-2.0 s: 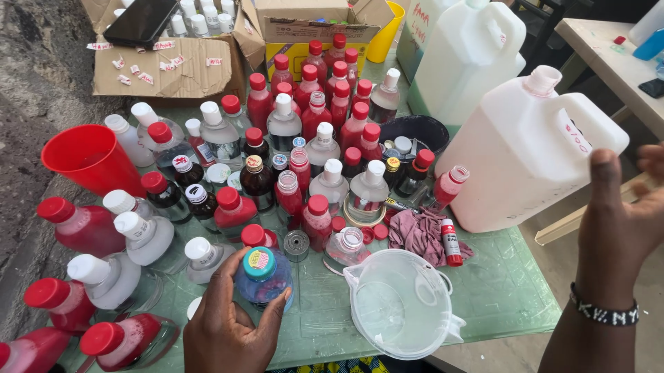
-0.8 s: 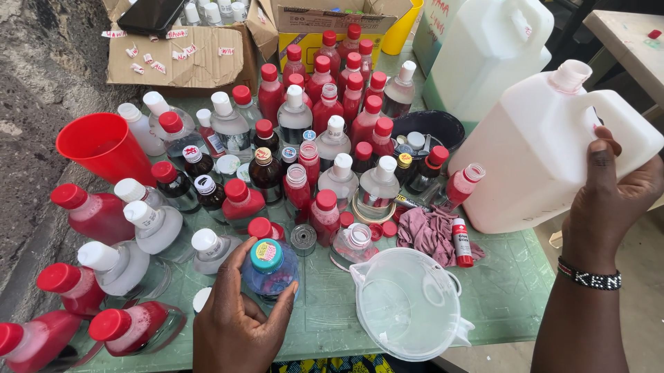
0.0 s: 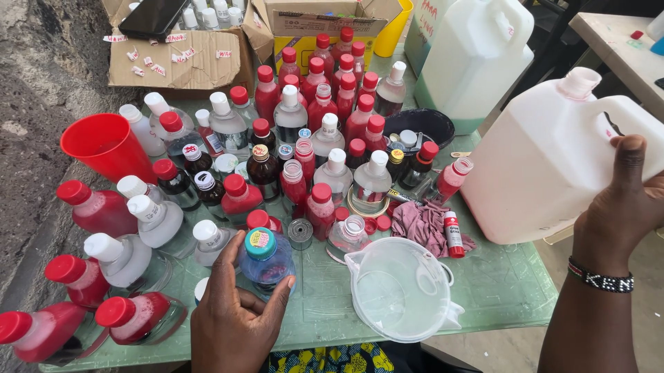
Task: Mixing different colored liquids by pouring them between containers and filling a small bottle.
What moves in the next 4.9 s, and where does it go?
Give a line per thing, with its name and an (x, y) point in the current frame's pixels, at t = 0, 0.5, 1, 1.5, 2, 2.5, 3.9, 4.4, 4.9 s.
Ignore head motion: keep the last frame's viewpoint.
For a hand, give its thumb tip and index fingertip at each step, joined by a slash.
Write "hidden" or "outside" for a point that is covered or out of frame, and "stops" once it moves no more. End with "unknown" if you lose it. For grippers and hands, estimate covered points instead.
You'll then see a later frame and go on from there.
white jerrycan with pink residue: (555, 166) (535, 148) stops
clear plastic measuring jug: (400, 289) (400, 289) (400, 289) (400, 289) (403, 291) (381, 312) (379, 322) (376, 323) (366, 331)
open empty clear glass bottle: (348, 237) (348, 237) (348, 237) (348, 237) (348, 237) (348, 237) (513, 240) stops
left hand: (290, 285)/(242, 235) (285, 287)/(239, 236) (287, 289)/(241, 237) (284, 293)/(233, 239) (285, 295)/(197, 247) (355, 362)/(352, 349) (344, 358)/(344, 356) (343, 359)/(341, 361) outside
right hand: (634, 136)/(621, 142) (597, 118)/(595, 121) (602, 137)/(621, 142) (513, 269)/(506, 252) (442, 306)/(443, 284) (445, 285)/(429, 273) (506, 231)/(531, 241) (463, 219)/(467, 213) (358, 249)/(349, 230)

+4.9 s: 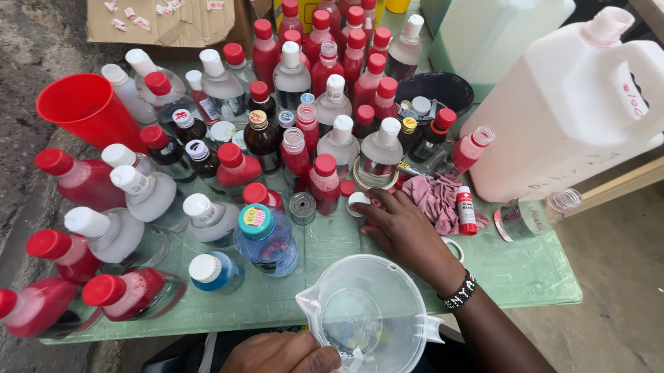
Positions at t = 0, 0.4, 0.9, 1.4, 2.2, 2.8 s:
clear plastic measuring jug: (368, 315) (374, 310) (374, 293) (370, 265) (362, 244) (360, 250)
loose white bottle cap: (358, 203) (363, 203) (387, 210) stops
left hand: (336, 371)/(336, 359) (341, 363)/(342, 355) (340, 330)/(340, 336) (345, 310)/(350, 307) (334, 298)/(344, 283) (317, 329)/(321, 322)
right hand: (362, 227)/(353, 207) (359, 230)/(349, 204) (382, 229)/(376, 210) (406, 223)/(401, 198) (453, 236)/(454, 228) (438, 255)/(438, 255)

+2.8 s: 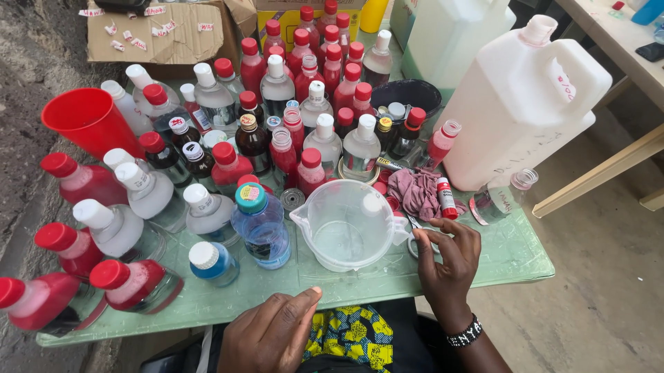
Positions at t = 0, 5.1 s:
white jerrycan of green liquid: (454, 44) (520, 261)
left hand: (312, 300)/(315, 290) (483, 334)/(489, 282)
right hand: (419, 233)/(419, 233) (537, 248)/(526, 202)

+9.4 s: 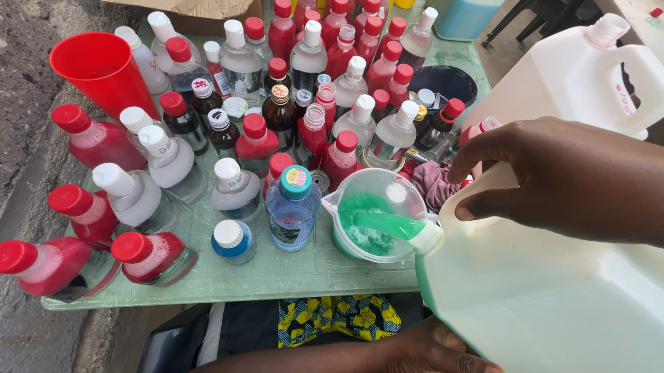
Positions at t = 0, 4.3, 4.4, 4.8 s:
white jerrycan of green liquid: (539, 290) (516, 19) stops
right hand: (458, 214)/(457, 190) outside outside (469, 218)/(470, 201)

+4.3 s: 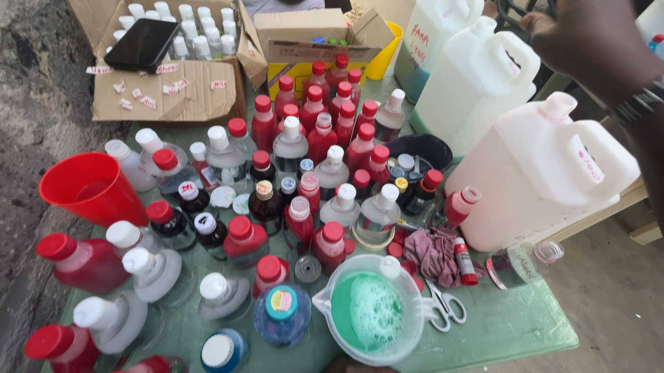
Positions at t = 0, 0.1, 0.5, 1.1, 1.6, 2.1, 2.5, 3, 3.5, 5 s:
small blue transparent bottle: (282, 317) (282, 317) (282, 317) (281, 297) outside outside outside outside outside (295, 328)
teal bottle cap with sticker: (281, 301) (281, 301) (281, 301) (281, 279) outside outside outside outside outside hidden
right hand: (524, 19)/(557, 38) (528, 40)/(543, 37) (462, 303)/(460, 282) (455, 369)/(448, 331) outside outside outside outside outside (476, 308)/(485, 298)

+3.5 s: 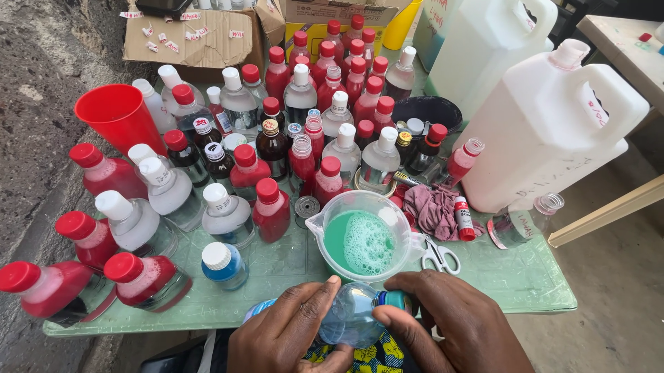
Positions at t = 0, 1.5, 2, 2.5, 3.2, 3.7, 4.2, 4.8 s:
clear plastic measuring jug: (364, 236) (364, 236) (367, 238) (370, 240) (491, 202) (488, 189) (495, 210) (487, 225)
small blue transparent bottle: (348, 315) (287, 251) (293, 249) (292, 243) (332, 220) (336, 237) (355, 250) (358, 254)
teal bottle cap with sticker: (395, 304) hidden (476, 266) (476, 266) (476, 266) (476, 266) hidden hidden
left hand: (337, 331)/(336, 281) (310, 267)/(269, 214) (313, 266)/(282, 217) (308, 261)/(280, 210) (346, 246)/(308, 194) (355, 265)/(319, 225) (373, 281)/(342, 230) (371, 285)/(339, 232)
right hand: (379, 314)/(383, 289) (469, 263)/(480, 256) (437, 249)/(425, 238) (424, 239)/(423, 254) (610, 191)/(562, 188) (602, 171)/(571, 127) (610, 185)/(562, 162) (599, 207)/(561, 216)

